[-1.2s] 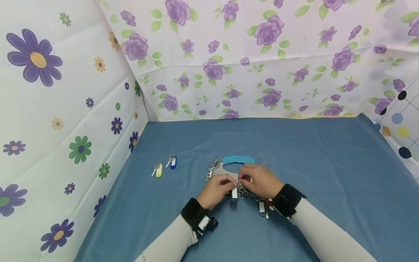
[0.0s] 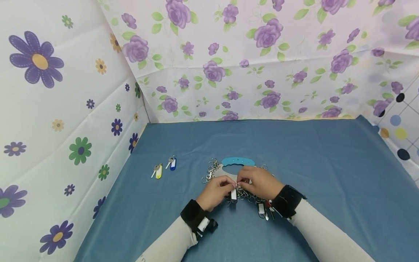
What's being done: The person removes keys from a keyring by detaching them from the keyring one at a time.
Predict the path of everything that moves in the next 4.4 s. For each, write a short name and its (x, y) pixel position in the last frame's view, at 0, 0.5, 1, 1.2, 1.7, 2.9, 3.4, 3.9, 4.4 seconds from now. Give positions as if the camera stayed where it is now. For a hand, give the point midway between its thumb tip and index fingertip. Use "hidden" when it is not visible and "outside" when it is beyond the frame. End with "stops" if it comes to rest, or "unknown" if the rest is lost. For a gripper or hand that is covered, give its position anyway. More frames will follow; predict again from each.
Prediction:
key with black tag and white label: (234, 195) (234, 196) (233, 195) (233, 196) (234, 196) (234, 196) (230, 194) (223, 188) (206, 175)
left hand: (233, 184) (235, 185) (234, 184) (233, 184) (234, 184) (234, 184) (232, 182) (228, 175) (212, 165)

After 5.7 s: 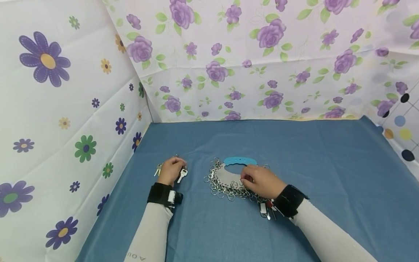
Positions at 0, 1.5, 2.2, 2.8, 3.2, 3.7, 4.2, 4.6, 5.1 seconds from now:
left hand: (183, 161) (183, 162) (182, 161) (191, 157) (207, 163) (227, 180) (247, 198) stops
right hand: (238, 180) (240, 181) (240, 179) (246, 177) (250, 186) (255, 198) (254, 201) (252, 205) (251, 199)

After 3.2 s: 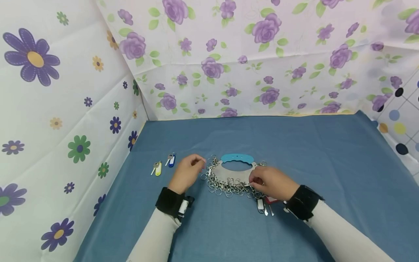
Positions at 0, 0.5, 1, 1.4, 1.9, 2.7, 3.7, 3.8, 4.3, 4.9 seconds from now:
key with black tag: (261, 205) (261, 205) (259, 208) (256, 206) (255, 202) (250, 190) (236, 192) (235, 192) stops
left hand: (203, 161) (224, 177) (244, 195) (246, 198) (245, 198) (240, 184) (238, 179) (237, 179) (237, 180) (238, 184)
right hand: (247, 183) (252, 195) (251, 198) (249, 202) (248, 196) (244, 182) stops

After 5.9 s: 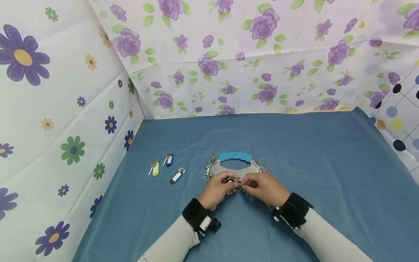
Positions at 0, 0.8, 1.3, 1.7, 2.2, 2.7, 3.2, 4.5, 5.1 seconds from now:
key with black tag: (231, 184) (230, 183) (231, 183) (231, 184) (231, 184) (231, 184) (230, 183) (235, 193) (237, 199)

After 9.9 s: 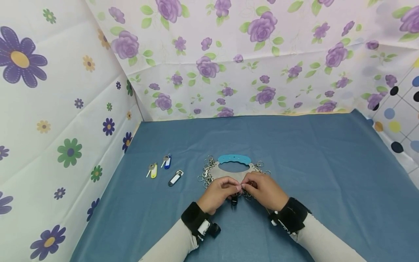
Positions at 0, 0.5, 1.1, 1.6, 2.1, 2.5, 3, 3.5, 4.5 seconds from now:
key with black tag: (234, 199) (235, 201) (235, 200) (231, 197) (217, 185) (197, 180) (174, 181) (154, 189) (146, 193)
left hand: (237, 185) (239, 188) (237, 187) (233, 183) (219, 171) (198, 167) (176, 167) (158, 174) (151, 181)
right hand: (239, 185) (240, 186) (239, 185) (239, 183) (239, 184) (239, 184) (238, 185) (238, 185) (248, 171)

